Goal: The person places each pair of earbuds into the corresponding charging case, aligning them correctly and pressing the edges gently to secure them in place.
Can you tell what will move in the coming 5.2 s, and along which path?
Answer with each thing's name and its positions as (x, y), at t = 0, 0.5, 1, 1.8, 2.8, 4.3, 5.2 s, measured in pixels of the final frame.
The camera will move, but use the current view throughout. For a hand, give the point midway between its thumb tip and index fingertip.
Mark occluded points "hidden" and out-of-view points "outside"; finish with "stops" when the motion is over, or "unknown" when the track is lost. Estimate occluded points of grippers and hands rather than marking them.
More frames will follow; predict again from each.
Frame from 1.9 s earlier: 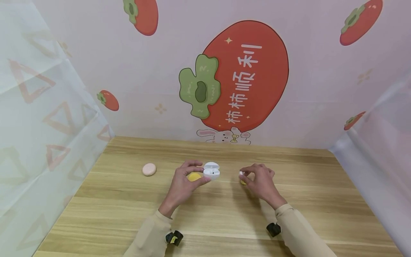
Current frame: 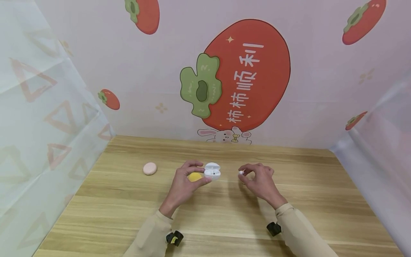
white earbud charging case: (212, 171) (212, 171) (212, 171) (212, 170) (214, 171) (220, 176) (221, 180)
white earbud: (241, 172) (240, 173) (239, 173) (238, 171) (237, 169) (226, 177) (224, 180)
left hand: (209, 178) (209, 178) (209, 178) (209, 176) (211, 177) (219, 182) (219, 185)
right hand: (239, 175) (238, 176) (238, 176) (238, 173) (239, 171) (227, 177) (225, 180)

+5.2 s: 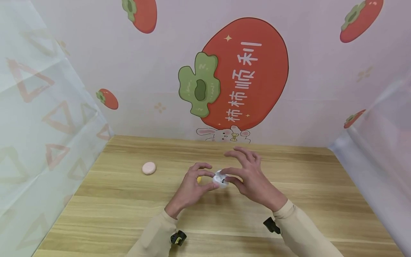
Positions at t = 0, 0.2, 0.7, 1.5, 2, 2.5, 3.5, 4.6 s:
white earbud charging case: (220, 179) (220, 181) (221, 183) (218, 177) (217, 170) (218, 171) (221, 173) (212, 173)
white earbud: (223, 178) (223, 179) (223, 180) (222, 175) (219, 171) (220, 172) (223, 174) hidden
left hand: (218, 184) (218, 185) (219, 185) (216, 179) (214, 174) (216, 174) (218, 176) (209, 175)
right hand: (224, 179) (223, 181) (223, 182) (224, 177) (231, 171) (228, 168) (226, 170) (227, 176)

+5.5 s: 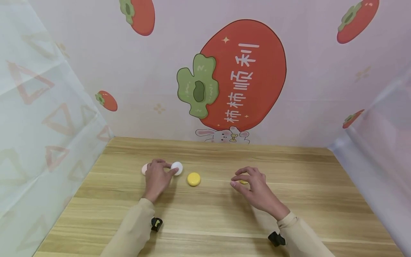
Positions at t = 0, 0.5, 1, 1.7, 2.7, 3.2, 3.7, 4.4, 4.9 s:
left hand: (174, 170) (172, 170) (170, 173) (171, 172) (169, 171) (176, 168) (188, 177) (191, 185) (192, 185)

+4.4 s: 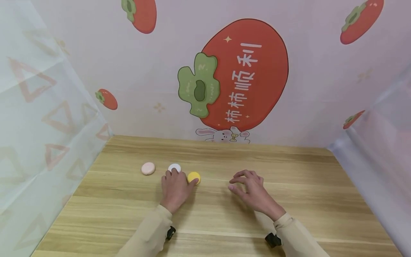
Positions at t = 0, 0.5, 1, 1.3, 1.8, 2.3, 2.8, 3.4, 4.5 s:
yellow earbud charging case: (194, 178) (195, 178) (199, 180) (202, 181) (204, 178) (205, 175) (206, 172) (211, 175) (214, 179)
left hand: (191, 185) (192, 185) (198, 184) (201, 185) (204, 180) (205, 178) (207, 176) (210, 178) (214, 183)
right hand: (229, 188) (229, 188) (229, 188) (229, 188) (229, 188) (228, 187) (227, 185) (220, 180) (220, 184)

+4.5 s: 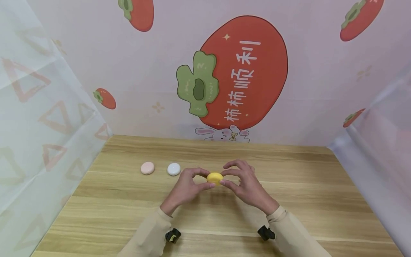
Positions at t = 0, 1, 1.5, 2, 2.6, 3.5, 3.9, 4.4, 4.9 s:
yellow earbud: (242, 180) (242, 180) (242, 180) (242, 180) (242, 180) (242, 180) (242, 179) (236, 172) (232, 168)
right hand: (220, 183) (221, 180) (221, 177) (222, 176) (241, 171) (242, 180) (242, 182) (237, 174) (235, 169)

